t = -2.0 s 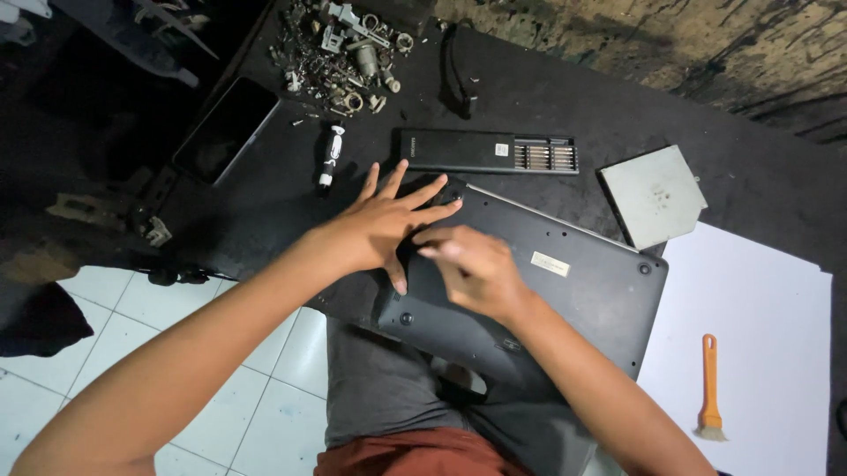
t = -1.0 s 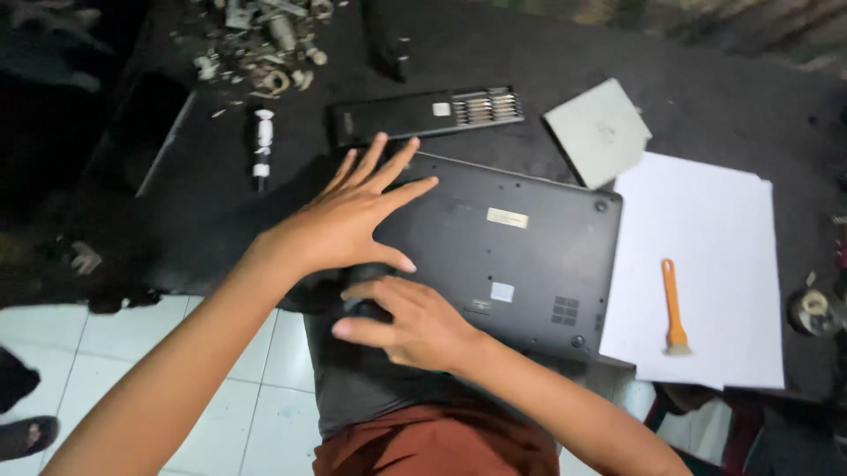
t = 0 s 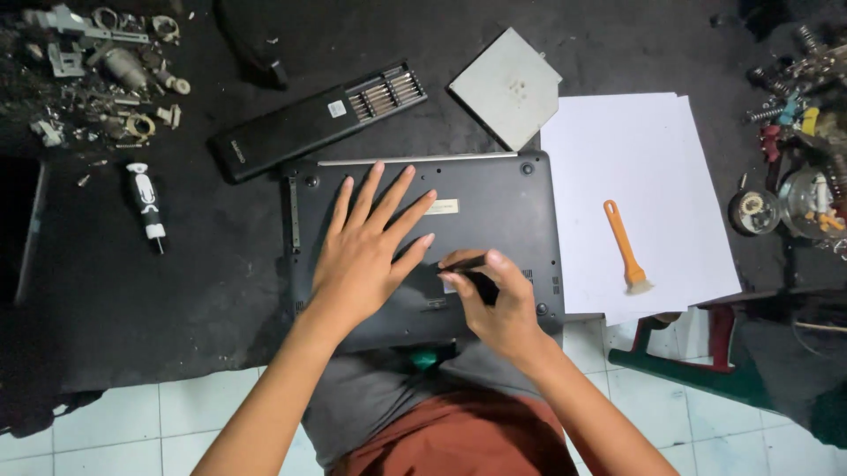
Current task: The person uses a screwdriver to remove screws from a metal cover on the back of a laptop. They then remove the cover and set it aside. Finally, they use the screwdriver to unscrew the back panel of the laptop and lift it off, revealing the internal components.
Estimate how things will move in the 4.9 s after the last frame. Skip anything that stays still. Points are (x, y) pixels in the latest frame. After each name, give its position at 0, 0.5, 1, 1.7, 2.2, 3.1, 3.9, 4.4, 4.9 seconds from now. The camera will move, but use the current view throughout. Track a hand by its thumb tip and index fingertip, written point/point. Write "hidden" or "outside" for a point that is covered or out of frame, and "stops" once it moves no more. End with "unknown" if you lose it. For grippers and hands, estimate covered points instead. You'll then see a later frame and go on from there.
black precision screwdriver: (464, 264) (459, 273) (483, 283) (539, 329) (531, 326) (538, 332) (416, 358) (417, 356) (426, 350)
right hand: (447, 273)/(486, 237) (440, 279)/(451, 268) (469, 287)/(527, 280) (519, 336)/(577, 338) (519, 332)/(559, 335) (516, 332)/(565, 346) (412, 371)/(416, 334) (402, 358)/(418, 352) (427, 338)/(414, 371)

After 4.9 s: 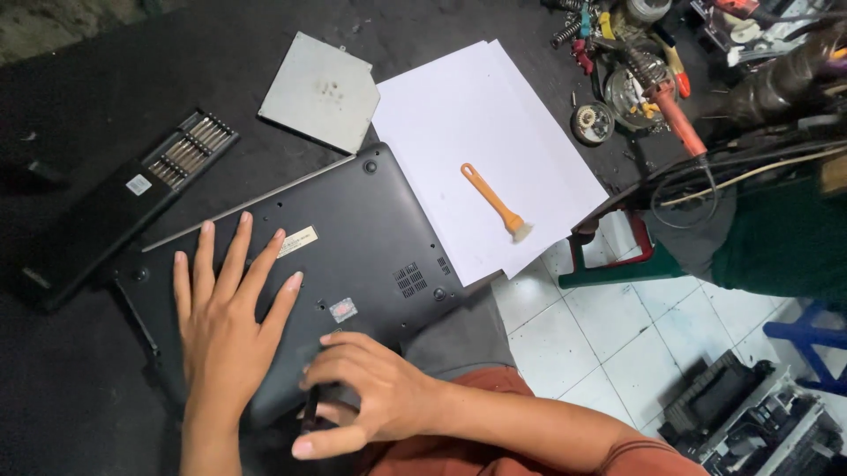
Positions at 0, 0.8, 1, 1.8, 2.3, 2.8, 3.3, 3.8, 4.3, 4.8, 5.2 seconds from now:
black precision screwdriver: (311, 407) (452, 235) (446, 236) (496, 252) (479, 286) (475, 288) (473, 291) (480, 284) (539, 114) (541, 109) (547, 110)
dark gray laptop bottom cover: (296, 288) (296, 288) (296, 288) (296, 288) (296, 288) (296, 288) (296, 288) (296, 288) (311, 293) (300, 291) (318, 213)
left hand: (296, 283)/(282, 233) (297, 284)/(283, 235) (297, 284)/(283, 235) (297, 283)/(283, 234) (299, 282)/(284, 233) (299, 282)/(284, 233) (299, 281)/(285, 235) (296, 281)/(260, 223) (270, 223)/(246, 207) (240, 212)/(236, 214) (197, 122)/(203, 131)
right hand: (317, 389)/(293, 442) (434, 249)/(475, 223) (441, 246)/(462, 225) (473, 263)/(526, 246) (462, 299)/(504, 285) (464, 299)/(494, 289) (461, 294)/(495, 290) (474, 290)/(517, 279) (532, 112)/(547, 86) (525, 121)/(541, 92) (528, 127)/(539, 100)

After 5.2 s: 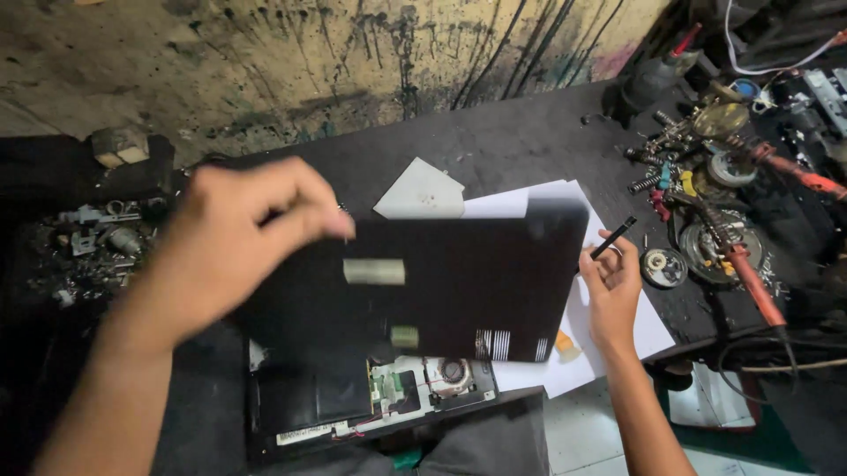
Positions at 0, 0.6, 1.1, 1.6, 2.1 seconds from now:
black precision screwdriver: (606, 245) (594, 251) stops
dark gray laptop bottom cover: (390, 288) (349, 98) (344, 78) stops
left hand: (338, 224)/(339, 228) (338, 38)/(321, 48) (337, 27)/(316, 7) (334, 40)/(313, 2) (333, 56)/(317, 11)

